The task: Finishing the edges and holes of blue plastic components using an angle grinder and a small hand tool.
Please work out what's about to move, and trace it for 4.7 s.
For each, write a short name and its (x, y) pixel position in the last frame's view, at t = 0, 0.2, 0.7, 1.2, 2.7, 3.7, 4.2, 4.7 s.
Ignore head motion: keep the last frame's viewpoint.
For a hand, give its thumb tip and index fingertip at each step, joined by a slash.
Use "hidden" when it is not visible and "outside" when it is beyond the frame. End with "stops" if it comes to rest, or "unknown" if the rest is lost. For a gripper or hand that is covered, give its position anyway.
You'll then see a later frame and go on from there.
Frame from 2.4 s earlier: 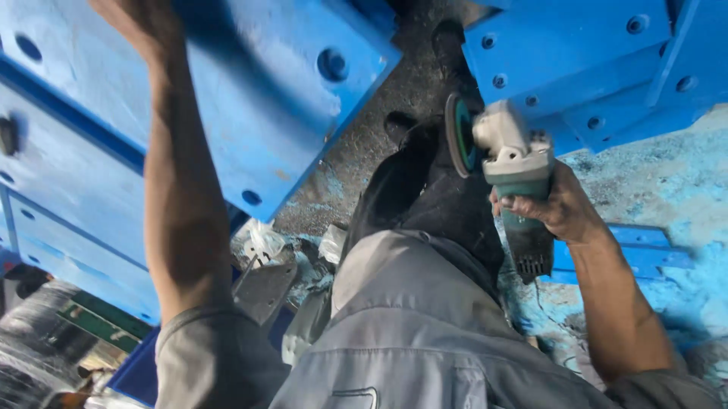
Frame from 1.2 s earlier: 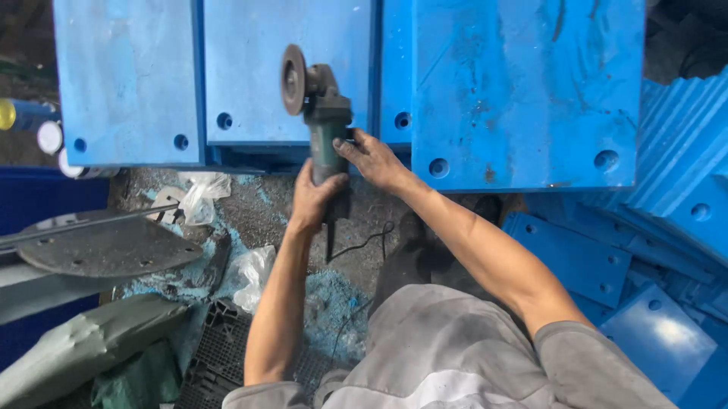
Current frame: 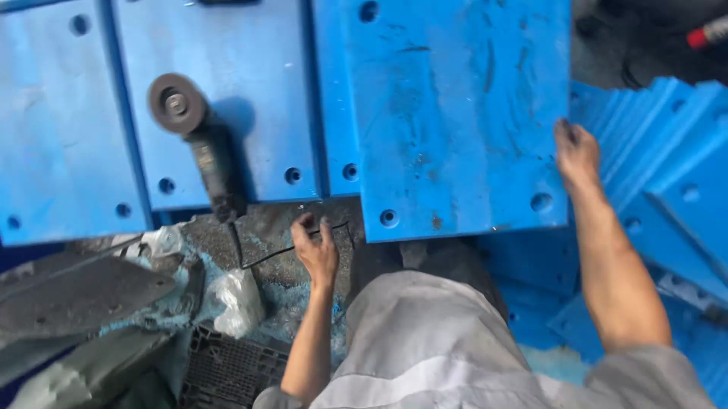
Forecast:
scuffed blue plastic plate: (461, 108) (454, 119) (637, 238) outside outside stops
small deburring hand tool: hidden (235, 26) (235, 26) (235, 26) (235, 26) (531, 108) (561, 29) hidden
left hand: (323, 222)/(309, 217) (363, 228)/(367, 225) (449, 236)/(439, 226) outside (636, 265)/(641, 242) (465, 193)/(442, 170) (469, 168)/(435, 147) (475, 165)/(443, 141)
right hand: (561, 126)/(562, 143) (553, 126)/(555, 140) (655, 285)/(642, 298) outside/(718, 372) unknown

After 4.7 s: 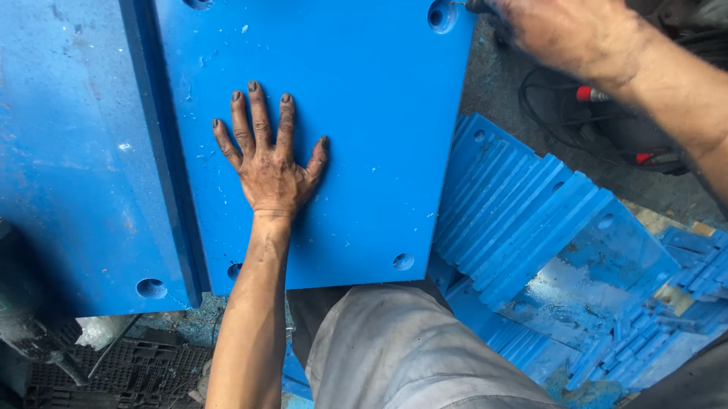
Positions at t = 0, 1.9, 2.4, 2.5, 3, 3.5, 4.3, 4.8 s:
small deburring hand tool: hidden outside outside outside (284, 61) (390, 281) (377, 276) (403, 287)
left hand: (325, 139)/(290, 96) (330, 154)/(312, 110) (333, 148)/(314, 103) (332, 148)/(313, 103) (327, 153)/(307, 111) (286, 246)/(249, 203) (302, 263)/(269, 219) (295, 264)/(258, 226)

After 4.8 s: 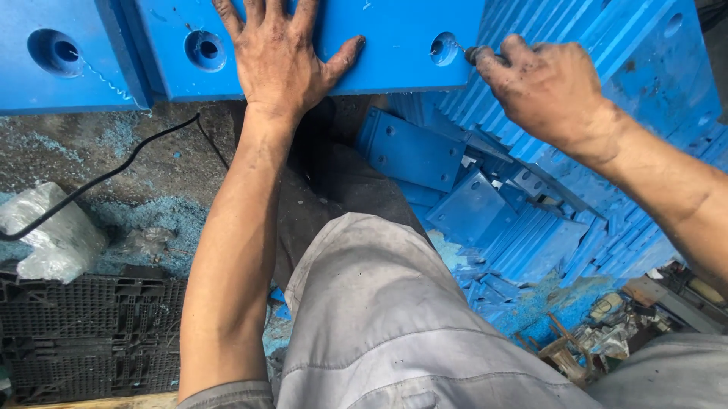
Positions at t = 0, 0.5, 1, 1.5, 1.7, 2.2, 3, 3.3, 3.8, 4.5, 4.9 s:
small deburring hand tool: (482, 56) (452, 54) (561, 26) (464, 46) (464, 44) (468, 40) (425, 43) (326, 21) (295, 11) (342, 65) (328, 37)
left hand: (352, 43)/outside (381, 34)/outside (387, 39)/outside (382, 38)/outside (383, 39)/outside (385, 40)/outside (357, 106)/(352, 64) (355, 123)/(357, 80) (366, 118)/(367, 83) (381, 121)/(381, 104) (387, 123)/(391, 88)
right hand: (497, 71)/(477, 53) (454, 60)/(451, 58) (547, 38)/(560, 21) (478, 55)/(469, 47) (477, 49)/(477, 39) (482, 41)/(485, 29) (414, 67)/(415, 28) (315, 47)/(306, 25) (281, 26)/(274, 11) (338, 91)/(323, 71) (310, 31)/(314, 28)

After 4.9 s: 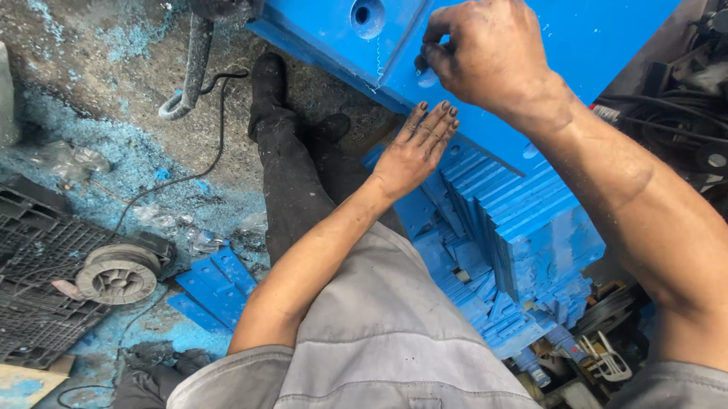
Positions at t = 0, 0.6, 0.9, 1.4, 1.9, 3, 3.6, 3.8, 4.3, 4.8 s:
angle grinder: (222, 9) (222, 9) (222, 9) (222, 9) (222, 9) (222, 9) (222, 9) (222, 9) outside (566, 215)
clean blue plastic plate: (546, 51) (546, 51) (546, 51) (546, 51) (546, 51) outside outside outside stops
small deburring hand tool: (425, 59) (470, 100) (566, 140) (484, 111) outside outside stops
left hand: (436, 147)/(453, 120) (432, 161)/(452, 138) (437, 122)/(443, 91) (404, 118)/(397, 116) (328, 147)/(316, 125) (357, 44)/(341, 55) (401, 63)/(376, 72) outside outside (481, 283)/(493, 220)
right hand: (431, 51)/(435, 50) (483, 91)/(493, 94) (597, 143)/(562, 131) (510, 136)/(507, 110) outside (504, 131)/(510, 132) (509, 161)/(508, 153) (499, 191)/(503, 183) (441, 182)/(447, 157) (583, 252)/(560, 199)

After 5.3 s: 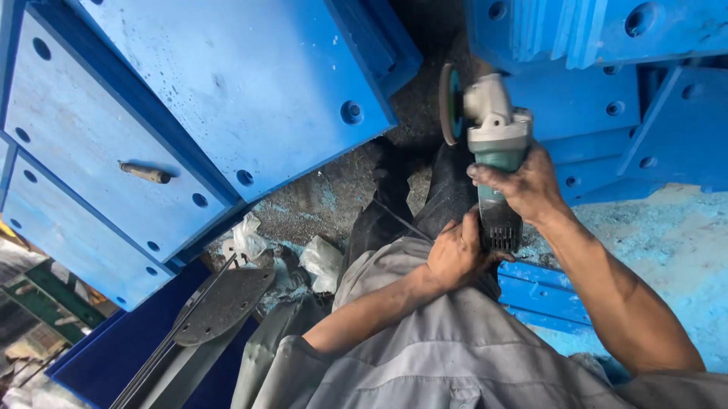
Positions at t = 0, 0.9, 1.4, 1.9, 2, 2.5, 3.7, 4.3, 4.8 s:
angle grinder: (494, 153) (448, 127) (438, 103) (424, 78) (429, 88) (409, 61) outside outside outside
right hand: (475, 172)/(480, 150) (444, 158)/(447, 124) (434, 140)/(431, 112) (427, 99)/(423, 88) (426, 115)/(424, 87) (407, 94)/(406, 67) outside outside outside

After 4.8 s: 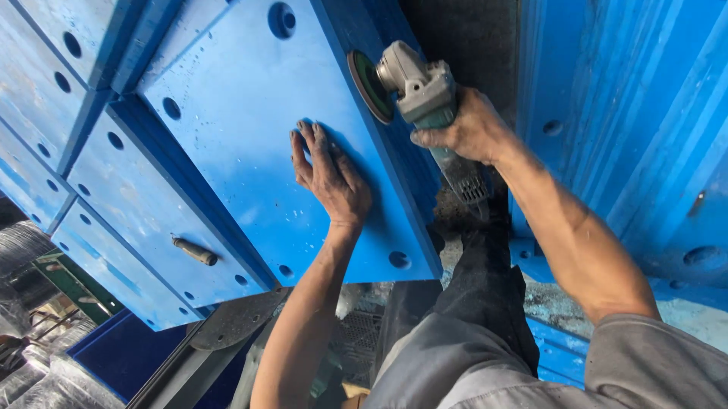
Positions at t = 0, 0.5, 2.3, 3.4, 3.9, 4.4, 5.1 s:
angle grinder: (428, 111) (492, 295) (553, 321) (542, 362) (544, 339) (546, 353) (544, 352)
clean blue plastic plate: (284, 148) (284, 148) hidden hidden hidden hidden (333, 113)
left hand: (336, 154)/(316, 126) (325, 121)/(308, 94) unknown
right hand: (413, 145)/(424, 118) (479, 318)/(486, 280) (529, 336)/(551, 308) (528, 371)/(549, 341) (506, 359)/(521, 333) (530, 366)/(553, 334) (525, 362)/(531, 337)

